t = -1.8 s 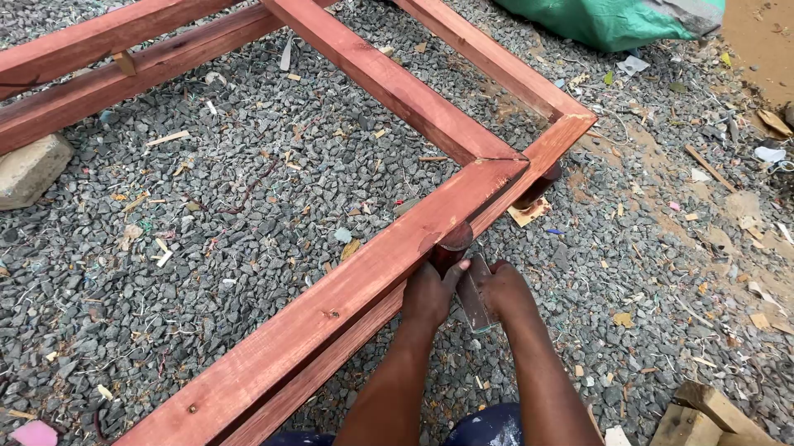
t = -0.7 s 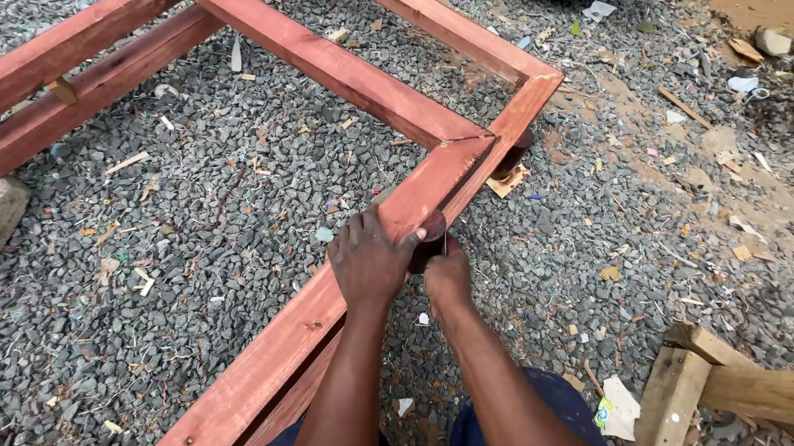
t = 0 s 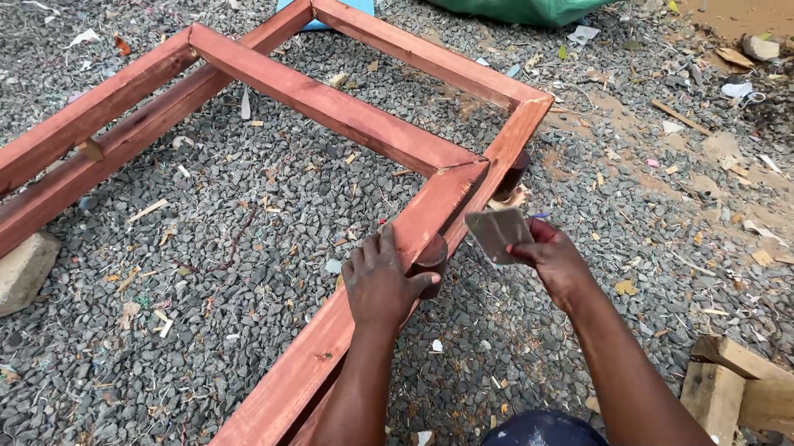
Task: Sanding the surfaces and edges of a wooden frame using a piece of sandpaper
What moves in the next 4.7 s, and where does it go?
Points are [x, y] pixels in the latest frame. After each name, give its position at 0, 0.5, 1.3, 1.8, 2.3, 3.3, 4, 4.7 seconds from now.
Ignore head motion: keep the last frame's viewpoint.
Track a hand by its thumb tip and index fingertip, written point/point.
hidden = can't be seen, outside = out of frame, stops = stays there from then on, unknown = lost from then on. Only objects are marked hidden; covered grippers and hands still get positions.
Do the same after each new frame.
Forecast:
piece of gray-brown sandpaper: [500, 235] [468, 316] [442, 284] [442, 291] [473, 319] [456, 268] [454, 279] [452, 277]
left hand: [440, 277]/[386, 228] [425, 258]/[390, 223] [424, 255]/[389, 219] [424, 257]/[390, 222] [431, 285]/[402, 220] [441, 263]/[405, 219] [436, 264]/[406, 220] [431, 252]/[419, 225]
right hand: [514, 247]/[513, 225] [469, 326]/[472, 303] [428, 289]/[456, 283] [433, 301]/[455, 285] [467, 308]/[461, 307] [447, 277]/[446, 266] [446, 284]/[443, 281] [442, 287]/[442, 285]

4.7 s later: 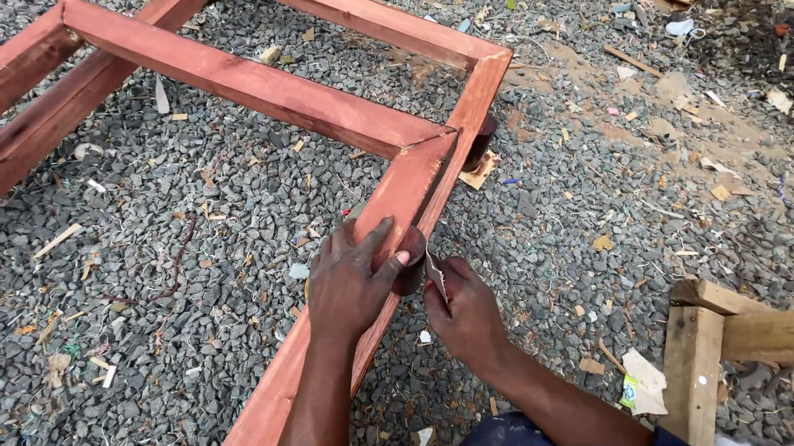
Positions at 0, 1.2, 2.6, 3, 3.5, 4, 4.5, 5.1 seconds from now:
left hand: [408, 254]/[389, 222] [402, 251]/[384, 223] [380, 245]/[387, 219] stops
right hand: [426, 289]/[425, 285] [419, 271]/[442, 252] [410, 271]/[435, 273] [399, 279]/[426, 280] [402, 279]/[425, 279] [405, 279]/[430, 278] [405, 278]/[428, 281] [405, 271]/[429, 276]

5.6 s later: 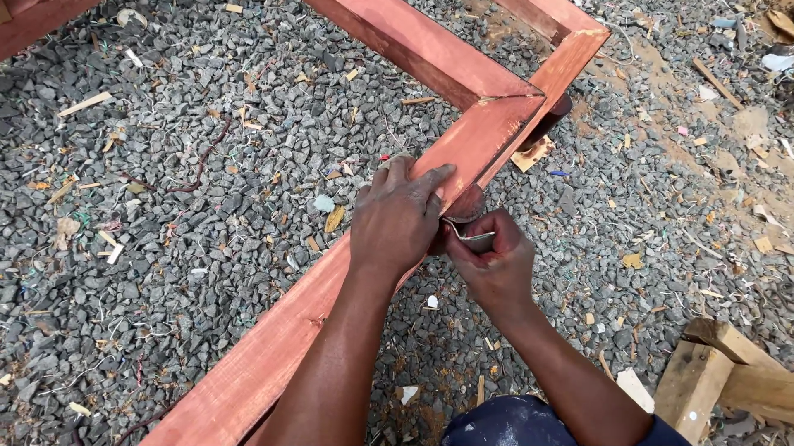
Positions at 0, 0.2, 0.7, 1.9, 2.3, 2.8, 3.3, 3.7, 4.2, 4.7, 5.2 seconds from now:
piece of gray-brown sandpaper: [470, 238] [469, 240] [476, 238] [469, 231] [493, 227] [458, 254] [451, 258] [434, 275] [440, 275] [492, 281] [468, 284]
left hand: [438, 194]/[450, 170] [439, 194]/[452, 171] [445, 208]/[445, 171] [448, 205]/[442, 167] [445, 234]/[441, 163] [467, 205]/[443, 164] [453, 209]/[439, 167] [461, 212]/[439, 165] [449, 202]/[438, 166] [494, 223]/[476, 244] [471, 233]/[443, 211]
right hand: [446, 233]/[469, 246] [445, 237]/[468, 249] [454, 236]/[481, 237] [452, 242]/[479, 230] [480, 227]/[491, 204] [453, 253]/[461, 240] [452, 245]/[464, 237] [432, 264]/[443, 257] [435, 285]/[457, 275] [463, 299]/[466, 283] [469, 294]/[486, 283]

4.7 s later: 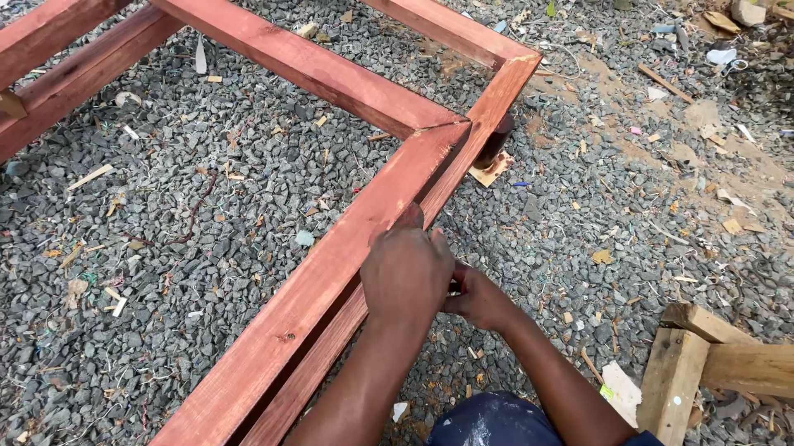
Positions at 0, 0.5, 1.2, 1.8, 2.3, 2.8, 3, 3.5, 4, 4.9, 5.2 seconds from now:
piece of gray-brown sandpaper: [454, 287] [434, 293] [453, 293] [450, 287] [406, 292] [350, 280] [333, 308] [341, 304] [365, 274] [319, 315] [305, 345]
left hand: [437, 233]/[428, 255] [432, 247]/[408, 230] [415, 260]/[395, 240] [389, 252]/[357, 201] [346, 244]/[316, 244] [331, 240]/[318, 249] [330, 239]/[316, 246] [335, 246]/[319, 255] [344, 246]/[318, 253] [336, 260]/[314, 257] [338, 253]/[322, 255]
right hand: [429, 307]/[431, 292] [437, 303]/[450, 290] [448, 293]/[450, 276] [445, 284]/[452, 263] [402, 273]/[401, 271] [345, 262]/[361, 265] [344, 281]/[342, 289] [343, 279]/[353, 281] [349, 273]/[366, 253] [292, 328]/[328, 287] [281, 371]/[319, 325]

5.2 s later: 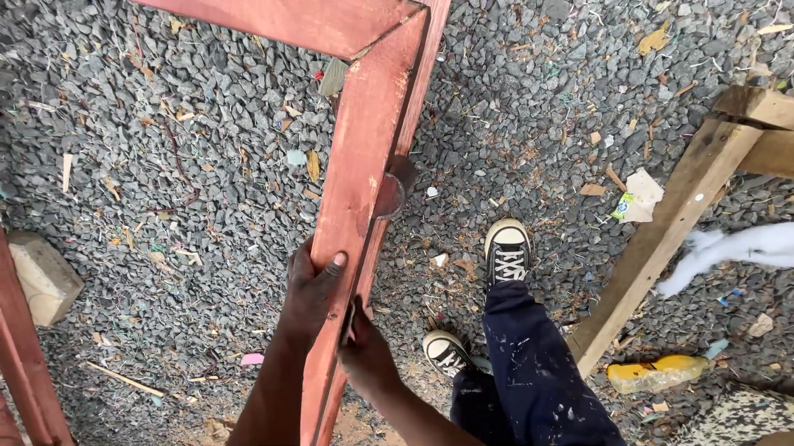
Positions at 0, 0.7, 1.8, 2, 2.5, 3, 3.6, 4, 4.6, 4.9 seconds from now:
piece of gray-brown sandpaper: [350, 322] [351, 300] [482, 254] [458, 258] [469, 263] [447, 247] [420, 159] [420, 170] [417, 174] [421, 162]
left hand: [339, 257]/[324, 234] [336, 256]/[329, 237] [449, 233]/[459, 205] [424, 179]/[410, 156] [405, 174]/[380, 153] [419, 223]/[440, 200] [355, 117]/[333, 129] [351, 119]/[326, 125] stops
right hand: [343, 356]/[353, 294] [340, 329]/[358, 263] [485, 256]/[490, 239] [461, 258]/[467, 244] [478, 264]/[483, 253] [453, 239]/[453, 227] [413, 197]/[431, 149] [417, 197]/[431, 153] [425, 200]/[421, 156] [427, 191]/[415, 144]

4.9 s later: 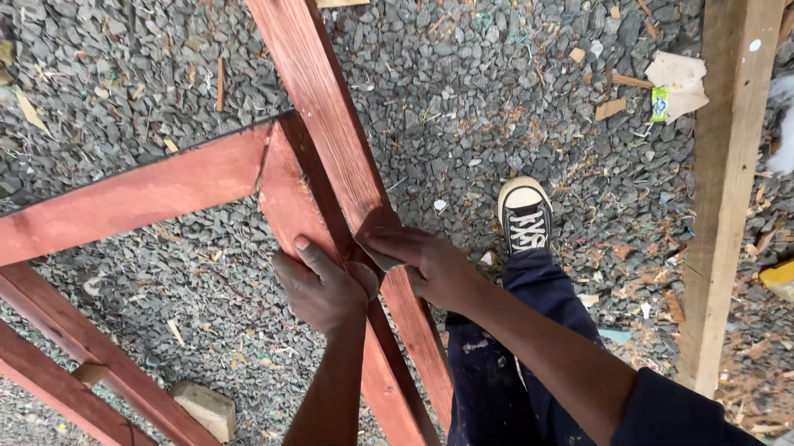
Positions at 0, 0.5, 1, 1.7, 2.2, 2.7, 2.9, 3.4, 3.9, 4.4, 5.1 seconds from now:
piece of gray-brown sandpaper: [378, 240] [394, 228] [379, 280] [399, 238] [406, 260] [405, 243] [410, 257] [387, 267] [376, 293] [386, 242] [404, 203]
right hand: [400, 260]/[362, 232] [407, 237]/[379, 210] [392, 312]/[367, 259] [406, 276]/[402, 225] [418, 246]/[415, 244] [406, 232]/[400, 232] [426, 266]/[419, 248] [394, 305]/[388, 249] [382, 330]/[370, 273] [387, 271]/[376, 229] [408, 210]/[390, 191]

